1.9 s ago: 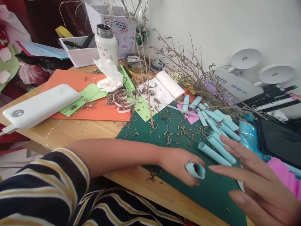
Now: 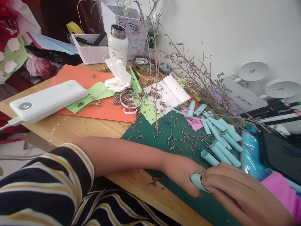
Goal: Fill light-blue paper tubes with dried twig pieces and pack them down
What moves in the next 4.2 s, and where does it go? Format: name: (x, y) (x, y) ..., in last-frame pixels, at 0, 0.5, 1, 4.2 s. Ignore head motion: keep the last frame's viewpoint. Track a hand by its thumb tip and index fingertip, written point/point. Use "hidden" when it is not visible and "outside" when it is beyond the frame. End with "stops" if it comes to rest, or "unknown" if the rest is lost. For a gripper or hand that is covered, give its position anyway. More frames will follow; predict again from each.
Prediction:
light-blue paper tube: (198, 181) (197, 182) (200, 180) (189, 180)
left hand: (196, 196)/(198, 189) (197, 196)/(199, 189) (197, 196)/(200, 190) (189, 190)/(189, 183)
right hand: (210, 190)/(204, 191) (210, 195)/(201, 187) (174, 117)/(175, 120) (289, 153)/(276, 149)

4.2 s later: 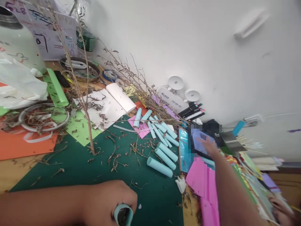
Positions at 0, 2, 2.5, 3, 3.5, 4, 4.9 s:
light-blue paper tube: (123, 215) (121, 203) (124, 203) (110, 196) (117, 206) (120, 205) (127, 205)
left hand: outside/(121, 222) (126, 213)/(127, 212) (132, 216)/(128, 217) (152, 207)/(145, 198) outside/(120, 211) unknown

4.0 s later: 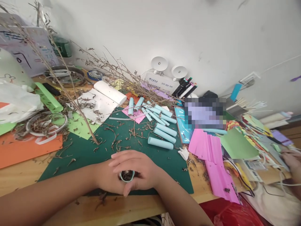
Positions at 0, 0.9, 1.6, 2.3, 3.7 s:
light-blue paper tube: (127, 177) (130, 172) (130, 170) (132, 173) (127, 177)
right hand: (122, 201)/(113, 174) (199, 159)/(197, 153) (188, 179)/(187, 170) (150, 129)/(146, 126) (149, 126)/(146, 127)

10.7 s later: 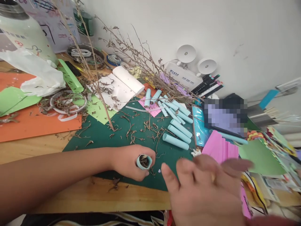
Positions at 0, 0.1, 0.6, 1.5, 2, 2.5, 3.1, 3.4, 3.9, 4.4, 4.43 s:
light-blue paper tube: (144, 162) (145, 162) (144, 162) (145, 165) (144, 164) (139, 174) (144, 165) (142, 165) (146, 167) stops
left hand: (144, 175)/(146, 170) (144, 176)/(145, 170) (142, 175)/(144, 170) (143, 178)/(146, 172) (143, 177)/(146, 172) (139, 187)/(141, 177) (146, 183)/(147, 179) (141, 178)/(144, 179) (147, 181)/(153, 176) (146, 179)/(148, 172) (146, 179)/(149, 172)
right hand: (241, 191)/(220, 158) (243, 181)/(215, 149) (199, 153)/(186, 140) (183, 122)/(187, 117) (164, 121)/(166, 131) (158, 125)/(157, 125) (162, 133)/(162, 129) (149, 172)/(150, 176) (156, 206)/(148, 180) (156, 206)/(144, 174) (153, 209)/(144, 175)

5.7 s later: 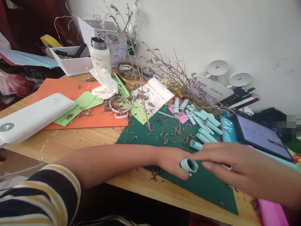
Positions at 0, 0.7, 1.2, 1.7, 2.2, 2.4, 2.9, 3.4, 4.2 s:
light-blue paper tube: (189, 166) (190, 168) (188, 166) (186, 163) (184, 162) (184, 162) (182, 162) (184, 163) (185, 164)
left hand: (186, 177)/(187, 171) (187, 178)/(185, 170) (186, 177)/(186, 170) (185, 175)/(185, 170) (186, 175)/(187, 169) (184, 174)/(188, 170) (187, 177)/(196, 173) (186, 175)/(189, 172) (185, 175)/(186, 170)
right hand: (210, 157)/(200, 158) (179, 127)/(179, 129) (198, 129)/(196, 129) (202, 149)/(206, 148) (214, 169)/(198, 167) (216, 176)/(195, 168) (200, 176)/(190, 169) (222, 180)/(197, 169) (185, 132)/(182, 133)

